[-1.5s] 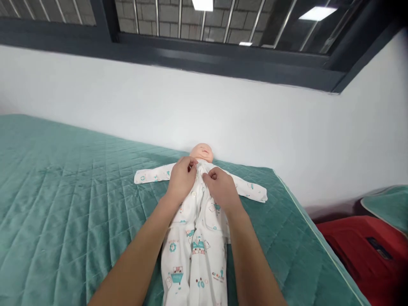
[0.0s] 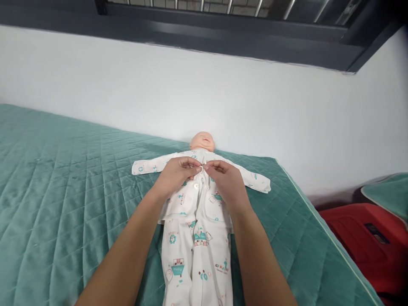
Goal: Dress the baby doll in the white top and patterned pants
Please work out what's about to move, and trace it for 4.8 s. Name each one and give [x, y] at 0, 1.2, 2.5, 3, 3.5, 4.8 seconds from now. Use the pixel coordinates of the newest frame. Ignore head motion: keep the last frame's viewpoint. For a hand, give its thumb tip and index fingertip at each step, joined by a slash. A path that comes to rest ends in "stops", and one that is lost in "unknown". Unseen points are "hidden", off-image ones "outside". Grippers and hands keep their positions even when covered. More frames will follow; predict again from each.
left hand: [203, 168]/[202, 168] [205, 171]/[201, 167] [201, 188]/[199, 187] [200, 187]/[195, 188] [205, 186]/[205, 185] [202, 192]/[200, 189]
right hand: [206, 164]/[205, 167] [202, 177]/[201, 174] [206, 187]/[216, 198] [203, 183]/[212, 198] [206, 180]/[212, 198] [203, 179]/[203, 195]

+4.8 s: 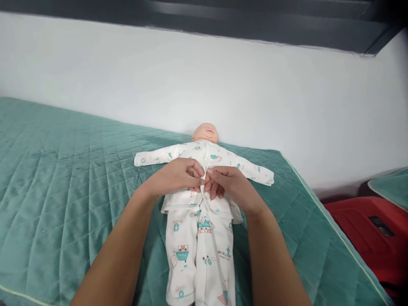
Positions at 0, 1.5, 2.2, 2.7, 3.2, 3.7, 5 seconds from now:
left hand: [205, 182]/[204, 179] [202, 184]/[201, 177] [199, 160]/[209, 158] [199, 160]/[211, 159] [181, 153]/[184, 145] [156, 165]/[147, 151] [134, 166]/[136, 157]
right hand: [207, 169]/[207, 185] [213, 160]/[212, 175] [213, 162]/[211, 163] [218, 159]/[209, 165] [231, 162]/[233, 153] [256, 182]/[263, 171] [262, 184]/[266, 175]

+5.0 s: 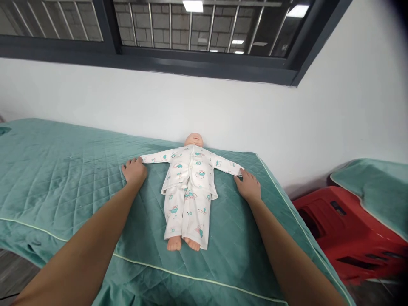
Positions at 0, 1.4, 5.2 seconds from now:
left hand: [141, 165]/[142, 159] [169, 237]/[172, 230] unknown
right hand: [237, 175]/[241, 169] [185, 232]/[178, 227] [284, 256]/[288, 212]

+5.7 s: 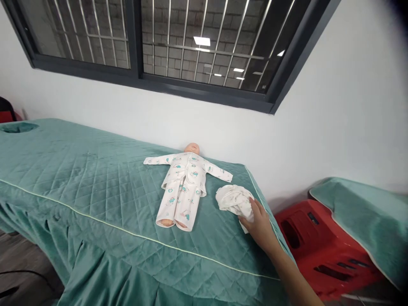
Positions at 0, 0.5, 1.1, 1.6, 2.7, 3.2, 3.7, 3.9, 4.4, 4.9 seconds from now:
crumpled cream printed garment: [236, 202] [243, 206] stops
right hand: [241, 215]/[249, 199] [192, 200]/[189, 186] [192, 156]/[194, 153] [191, 156]/[192, 154] [190, 157]/[190, 152] [191, 156]/[191, 154] [192, 156]/[194, 152] [193, 155]/[195, 152] [192, 157]/[195, 152] [192, 163]/[191, 160]

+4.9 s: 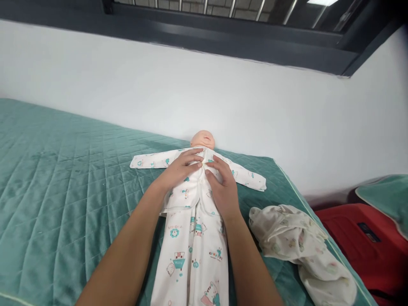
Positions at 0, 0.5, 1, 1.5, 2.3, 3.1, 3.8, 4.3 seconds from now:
left hand: [202, 163]/[208, 163] [204, 164]/[205, 165] [203, 159]/[197, 169] [203, 179]/[203, 183] [202, 183]/[202, 182] [202, 183]/[207, 180] [203, 182]/[205, 180] [203, 181]/[204, 180]
right hand: [209, 171]/[206, 165] [209, 171]/[204, 166] [209, 171]/[209, 166] [205, 182]/[208, 160] stops

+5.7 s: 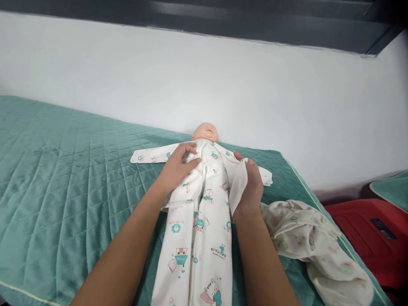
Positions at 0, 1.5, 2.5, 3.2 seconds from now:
left hand: [198, 159]/[197, 155] [201, 157]/[202, 157] [182, 151]/[183, 146] [162, 149]/[165, 145]
right hand: [244, 161]/[240, 158] [225, 162]/[229, 160] [228, 163]/[234, 157] [238, 172]/[232, 159]

